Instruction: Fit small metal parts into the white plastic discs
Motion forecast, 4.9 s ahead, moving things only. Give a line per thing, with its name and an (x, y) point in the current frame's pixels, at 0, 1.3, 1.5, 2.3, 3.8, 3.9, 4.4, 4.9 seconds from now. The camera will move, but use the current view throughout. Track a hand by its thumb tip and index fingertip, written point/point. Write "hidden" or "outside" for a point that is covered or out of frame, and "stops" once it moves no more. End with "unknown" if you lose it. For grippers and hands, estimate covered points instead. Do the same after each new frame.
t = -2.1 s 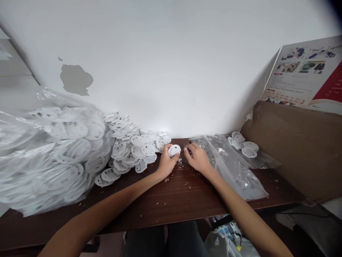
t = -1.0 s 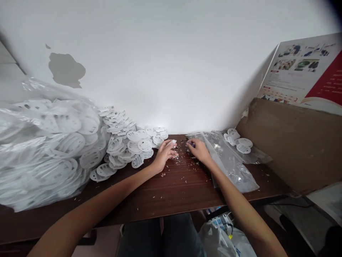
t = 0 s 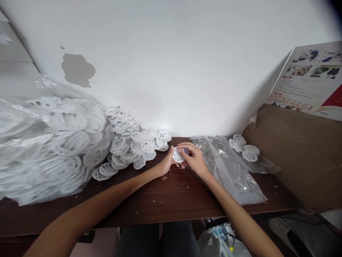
white plastic disc: (178, 156) (178, 157) (177, 154) (175, 154) (175, 146) stops
small purple-handled screwdriver: (189, 153) (189, 154) (188, 155) (188, 155) (187, 153) (186, 152) (184, 154) (181, 156)
left hand: (172, 146)/(186, 160) (171, 144)/(178, 155) (177, 148)/(178, 150) (177, 151)/(177, 149) (177, 149)/(177, 144) (177, 150)/(177, 145) (179, 151)/(178, 146) (179, 153)/(177, 149)
right hand: (180, 150)/(177, 148) (179, 150)/(180, 151) (180, 150)/(181, 151) (179, 151)/(181, 151) (184, 153)/(182, 150) (184, 154)/(182, 152) (182, 154)/(181, 154) (180, 155)/(180, 157)

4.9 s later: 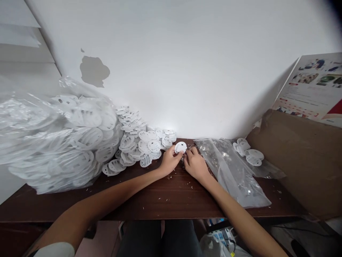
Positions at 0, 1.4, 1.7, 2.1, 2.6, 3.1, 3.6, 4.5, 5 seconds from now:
white plastic disc: (181, 148) (187, 157) (193, 170) (194, 171) (194, 169) (189, 156) (178, 145) (176, 147) (176, 148)
small purple-handled screwdriver: (186, 156) (199, 147) (207, 147) (204, 151) (200, 152) (208, 147) (189, 154) (187, 154) (186, 154)
left hand: (184, 153)/(183, 149) (184, 160)/(185, 159) (187, 168)/(191, 172) (188, 170)/(192, 170) (188, 168)/(194, 169) (191, 162)/(188, 154) (182, 149)/(178, 144) (181, 148)/(177, 146) (181, 150)/(177, 147)
right hand: (186, 156)/(186, 157) (200, 143)/(196, 143) (211, 140)/(206, 141) (208, 143)/(202, 148) (203, 146)/(198, 151) (210, 140)/(205, 144) (188, 153)/(186, 152) (185, 152)/(185, 152) (185, 153)/(184, 153)

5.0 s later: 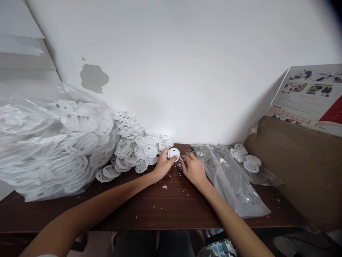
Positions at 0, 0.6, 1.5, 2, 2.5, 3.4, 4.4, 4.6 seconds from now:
white plastic disc: (173, 153) (174, 153) (165, 141) hidden hidden hidden hidden hidden
white plastic disc: hidden hidden hidden hidden (243, 153) (227, 138) (184, 153) (185, 153)
small purple-handled screwdriver: (183, 161) (185, 158) (196, 155) (199, 151) (213, 150) (248, 149) (196, 154) hidden
left hand: (177, 156)/(174, 153) (178, 154)/(176, 151) (161, 146)/(169, 143) (146, 139)/(151, 137) (156, 138)/(151, 138) (174, 130)/(183, 130) (183, 151)/(185, 155) (183, 153)/(182, 161)
right hand: (182, 159)/(181, 159) (184, 157)/(183, 156) (193, 154)/(192, 155) (197, 148)/(194, 150) (238, 154)/(242, 154) (233, 142)/(229, 142) (191, 150)/(187, 151) unknown

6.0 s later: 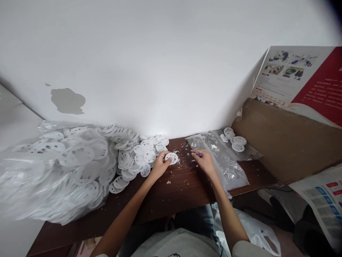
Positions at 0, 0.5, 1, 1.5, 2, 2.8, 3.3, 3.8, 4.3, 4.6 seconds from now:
small purple-handled screwdriver: (198, 153) (180, 151) (182, 150) (180, 151) (181, 151) (177, 157) (177, 158) stops
left hand: (172, 158)/(172, 154) (170, 153)/(170, 150) (170, 154)/(171, 151) (172, 154)/(172, 150) (173, 155)/(172, 150) (162, 152)/(168, 151) (169, 155)/(168, 154) stops
right hand: (191, 154)/(190, 152) (178, 152)/(176, 153) (176, 150)/(176, 151) (176, 151)/(175, 152) (176, 152)/(176, 153) (171, 154)/(171, 154) stops

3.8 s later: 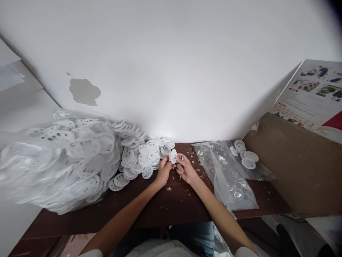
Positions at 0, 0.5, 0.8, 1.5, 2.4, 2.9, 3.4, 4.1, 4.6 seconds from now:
white plastic disc: (173, 156) (172, 157) (172, 157) (170, 158) (169, 157) (170, 160) (172, 164) (176, 165) (176, 165)
small purple-handled screwdriver: (182, 165) (181, 166) (182, 166) (182, 161) (186, 158) (191, 153) (186, 173) (189, 177) (190, 177)
left hand: (173, 159)/(174, 157) (172, 159)/(172, 159) (173, 159)/(172, 159) (165, 154)/(172, 152) (164, 155)/(170, 150) (166, 156)/(172, 152) (170, 158)/(177, 157) (175, 161)/(181, 160) (175, 160)/(181, 159)
right hand: (177, 158)/(177, 157) (175, 160)/(176, 158) (176, 160)/(177, 158) (175, 158)/(176, 158) (182, 153)/(181, 160) (197, 148)/(191, 152) (188, 175)/(186, 170) (187, 175)/(184, 173) (188, 175)/(184, 174)

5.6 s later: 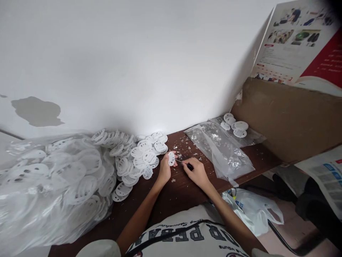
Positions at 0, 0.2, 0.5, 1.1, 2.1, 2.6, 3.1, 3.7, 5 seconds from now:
white plastic disc: (172, 159) (172, 160) (172, 159) (173, 159) (174, 160) (173, 161) (172, 154) (178, 156) (175, 160)
small purple-handled screwdriver: (187, 165) (188, 164) (188, 165) (187, 166) (187, 167) (184, 167) (185, 164) (192, 159) (172, 150)
left hand: (168, 154)/(175, 152) (168, 154)/(176, 153) (168, 154)/(176, 153) (170, 155)/(178, 154) (172, 156)/(180, 155) (170, 156)/(177, 154) (171, 154)/(173, 149) (181, 158)/(175, 151) (169, 157)/(171, 156)
right hand: (185, 164)/(182, 165) (186, 163)/(182, 164) (185, 164)/(182, 164) (186, 164)/(182, 164) (185, 165)/(184, 168) (183, 166)/(181, 166) (183, 164)/(181, 163) (190, 160)/(191, 160) (171, 153)/(175, 156)

